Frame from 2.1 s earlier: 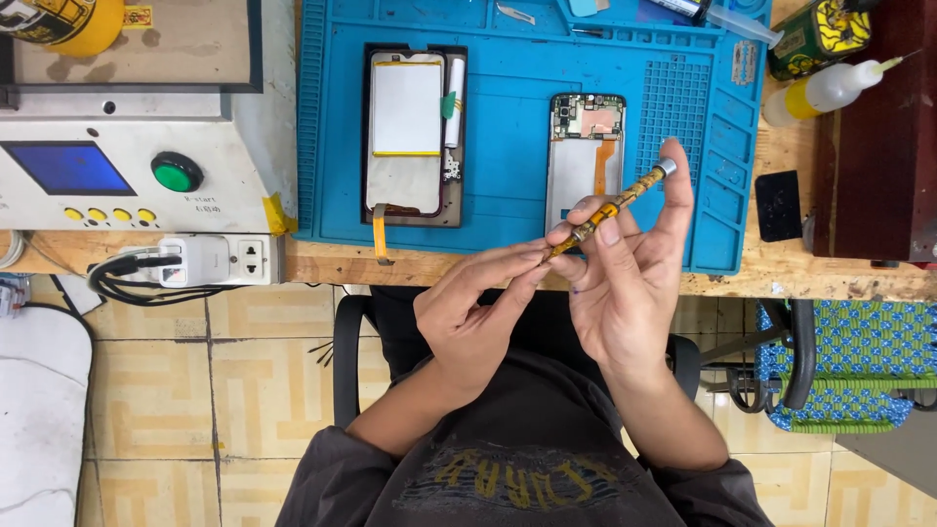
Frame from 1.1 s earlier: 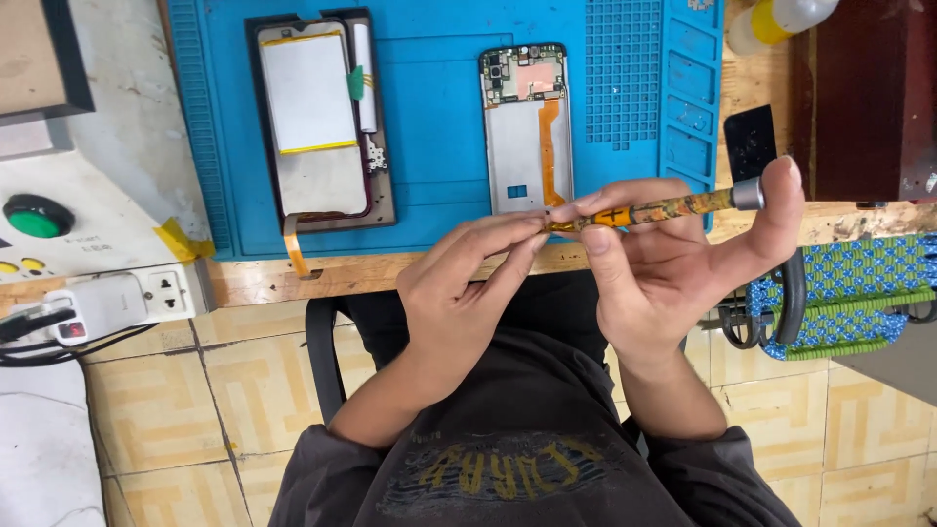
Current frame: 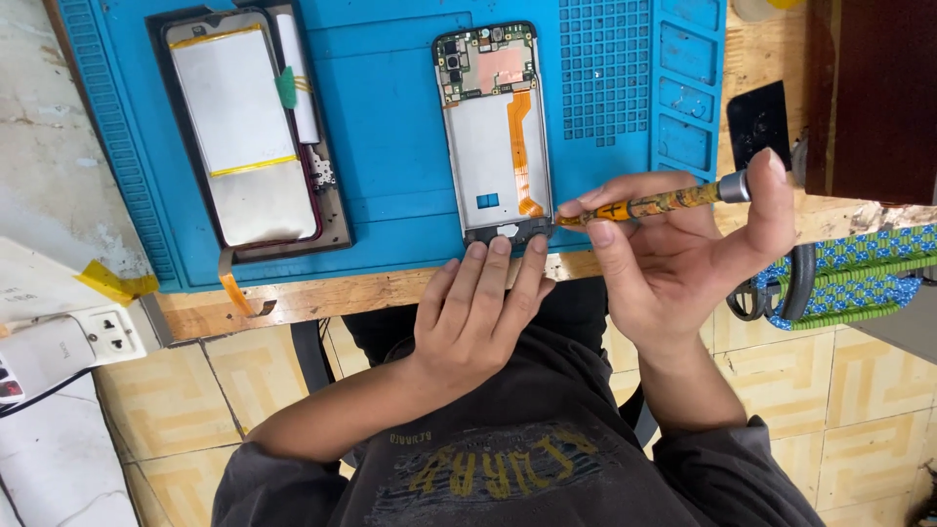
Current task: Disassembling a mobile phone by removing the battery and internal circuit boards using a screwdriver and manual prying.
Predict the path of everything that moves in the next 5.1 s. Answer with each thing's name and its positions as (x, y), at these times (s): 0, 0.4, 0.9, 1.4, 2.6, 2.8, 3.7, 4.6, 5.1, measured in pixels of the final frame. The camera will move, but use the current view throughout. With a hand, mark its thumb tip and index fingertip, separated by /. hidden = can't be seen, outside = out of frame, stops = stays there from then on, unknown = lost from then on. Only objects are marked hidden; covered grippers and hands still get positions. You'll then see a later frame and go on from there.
yellow patterned screwdriver: (651, 205) (588, 222) (569, 230) (541, 263) (520, 267) (503, 268) (219, 176) (523, 212) (591, 258)
left hand: (552, 277)/(539, 244) (549, 273)/(534, 248) (550, 270)/(534, 250) (545, 267)/(531, 259) (543, 265)/(531, 258) (537, 282)/(526, 264) (502, 273)/(516, 271) (467, 376)/(409, 343) (510, 341)/(481, 333)
right hand: (600, 212)/(754, 170) (548, 233)/(642, 199) (539, 239)/(612, 216) (518, 261)/(568, 261) (507, 260)/(534, 272) (489, 257)/(508, 273) (254, 222)/(151, 101) (476, 266)/(609, 89) (569, 287)/(698, 157)

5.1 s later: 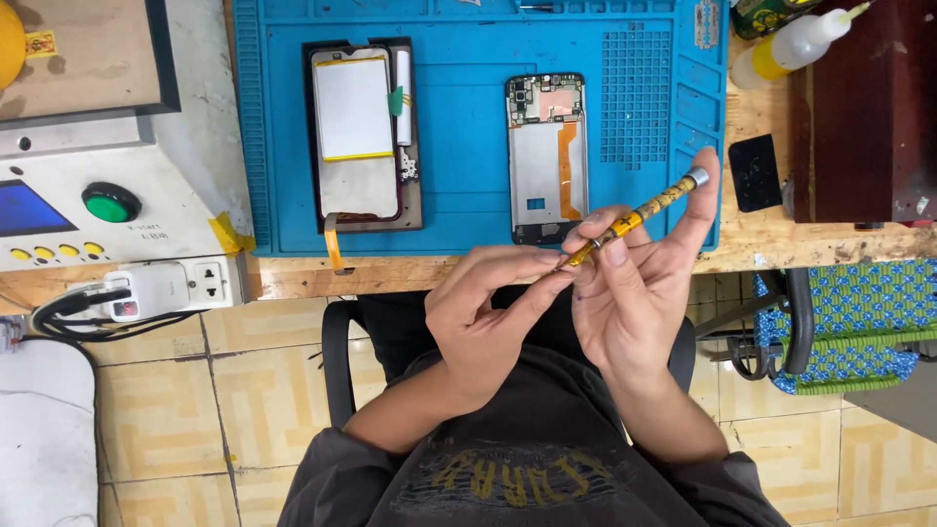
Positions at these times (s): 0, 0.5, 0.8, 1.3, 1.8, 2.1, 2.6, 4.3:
yellow patterned screwdriver: (632, 220) (644, 221) (643, 219) (642, 214) (716, 218) (615, 251) (591, 241) (565, 255)
left hand: (568, 278)/(550, 265) (564, 277)/(553, 266) (563, 275)/(554, 262) (551, 265)/(536, 245) (546, 266)/(530, 248) (544, 275)/(532, 264) (541, 271)/(529, 259) unknown
right hand: (614, 243)/(708, 163) (617, 246)/(727, 169) (614, 246)/(722, 170) (619, 239)/(725, 166) (668, 212)/(839, 205) (579, 255)/(677, 226) (565, 253)/(632, 200) (549, 258)/(571, 227)

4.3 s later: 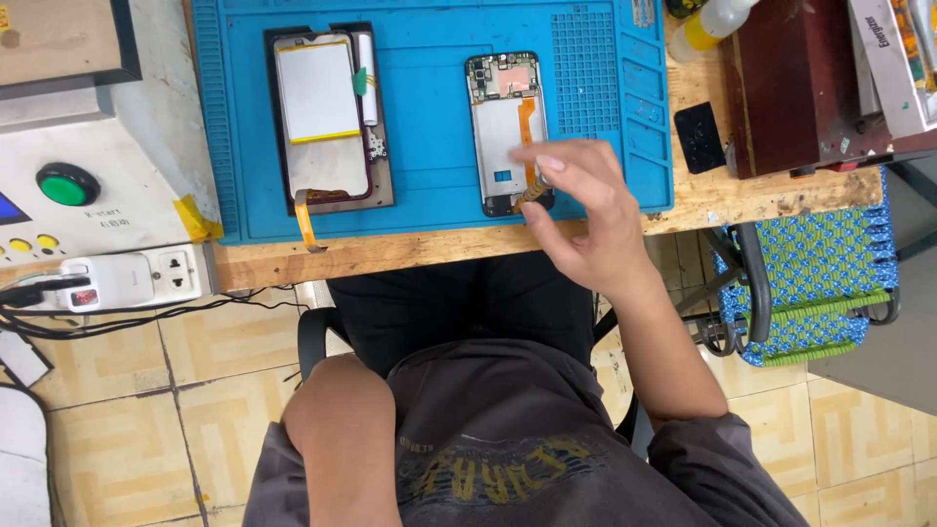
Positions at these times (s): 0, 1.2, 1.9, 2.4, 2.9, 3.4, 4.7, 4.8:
yellow patterned screwdriver: (533, 192) (525, 193) (362, 128) (379, 120) (603, 205) (636, 218) (640, 241) (630, 259)
right hand: (518, 202)/(535, 156) (509, 204)/(535, 162) (357, 163)/(351, 63) (373, 156)/(384, 53) (593, 216)/(657, 139) (617, 236)/(700, 161) (594, 247)/(735, 210) (583, 257)/(717, 248)

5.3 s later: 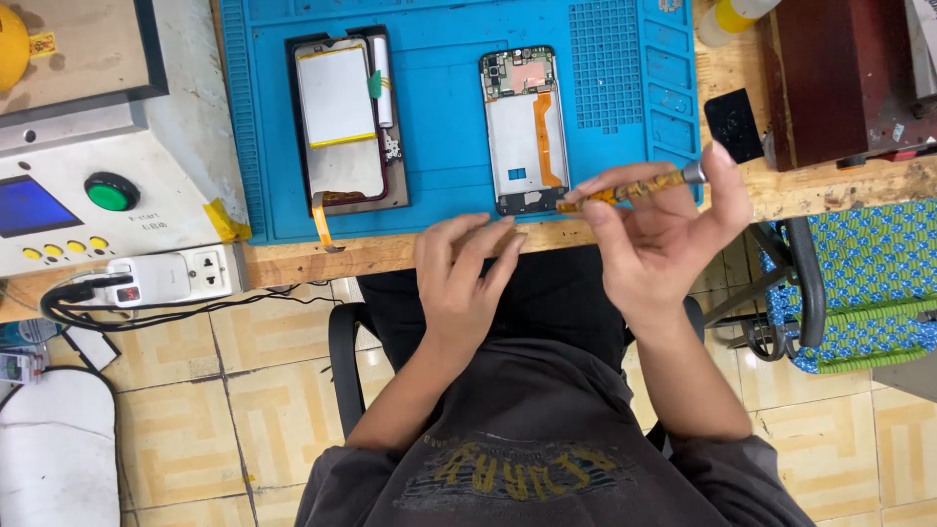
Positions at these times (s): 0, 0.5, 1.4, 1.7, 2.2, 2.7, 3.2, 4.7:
yellow patterned screwdriver: (632, 190) (531, 161) (512, 167) (513, 168) (510, 166) (513, 169) hidden hidden
left hand: (520, 235)/(508, 221) (511, 234)/(507, 208) (510, 234)/(505, 208) (504, 235)/(497, 214) (373, 191)/(295, 147) (388, 163)/(393, 143) (384, 167)/(397, 162) (370, 209)/(383, 167)
right hand: (588, 197)/(695, 157) (517, 176)/(561, 108) (504, 184)/(522, 119) (501, 188)/(530, 123) (494, 183)/(517, 145) (500, 179)/(514, 146) (511, 177)/(509, 154) (515, 183)/(514, 159)

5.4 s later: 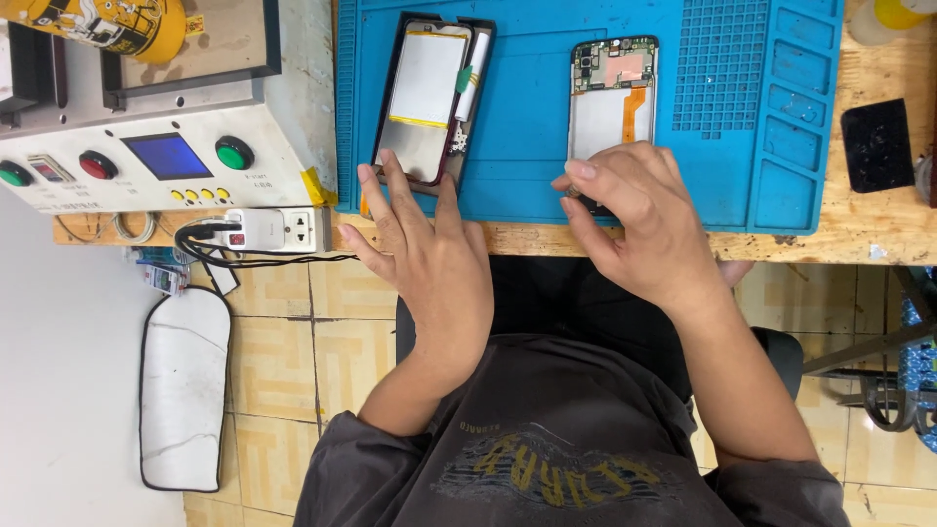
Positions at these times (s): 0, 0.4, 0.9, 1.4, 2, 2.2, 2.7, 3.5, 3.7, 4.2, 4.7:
yellow patterned screwdriver: hidden hidden hidden (568, 180) (421, 133) (414, 142) (667, 203) (728, 263) (725, 266) (668, 313) (648, 296)
left hand: (440, 218)/(450, 177) (440, 214)/(451, 175) (438, 222)/(447, 177) (430, 222)/(438, 175) (374, 224)/(371, 226) (398, 236)/(393, 234) (572, 280)/(538, 234) (597, 292)/(582, 277) (597, 294)/(586, 281) (609, 286)/(617, 280) (609, 278)/(617, 275)
right hand: (567, 193)/(571, 168) (567, 194)/(571, 169) (563, 196)/(572, 166) (559, 201)/(577, 149) (412, 170)/(423, 79) (413, 174)/(414, 90) (625, 228)/(775, 138) (668, 276)/(900, 232) (660, 279)/(894, 231) (637, 308)/(764, 307) (622, 288)/(661, 264)

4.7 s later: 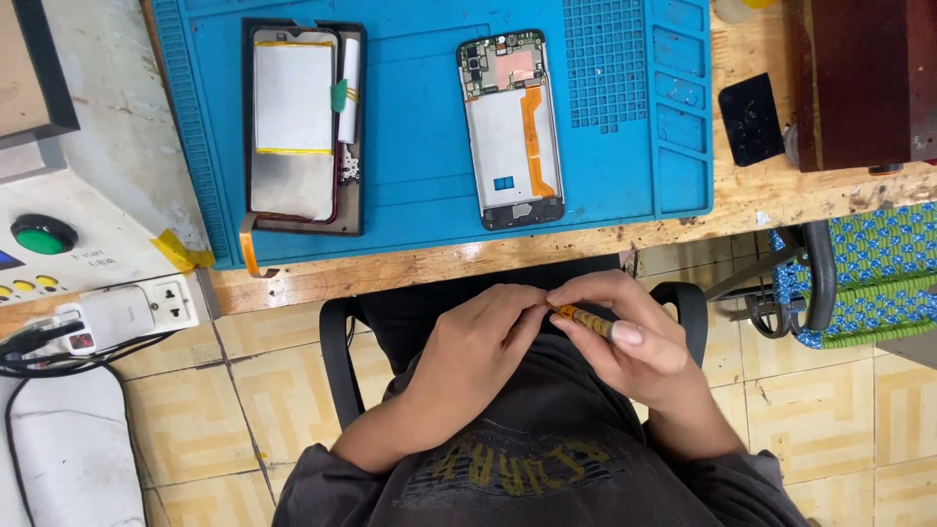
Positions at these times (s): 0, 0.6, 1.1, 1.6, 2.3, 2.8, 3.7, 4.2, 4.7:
yellow patterned screwdriver: (589, 321) (708, 216) (588, 162) (571, 149) (541, 179) (557, 225) (552, 223) (553, 217) (513, 391)
left hand: (545, 302)/(552, 298) (532, 248)/(525, 235) (531, 216)/(516, 207) (533, 214)/(518, 206) (523, 214)/(511, 220) (527, 252)/(520, 260) (526, 259)/(519, 267) (533, 273)/(526, 266) (560, 494)/(545, 494)
right hand: (560, 313)/(601, 304) (644, 217)/(825, 191) (555, 179)/(637, 134) (544, 175)/(609, 124) (540, 202)/(556, 156) (539, 234)/(560, 188) (533, 237)/(549, 198) (539, 221)/(600, 163) (520, 422)/(503, 414)

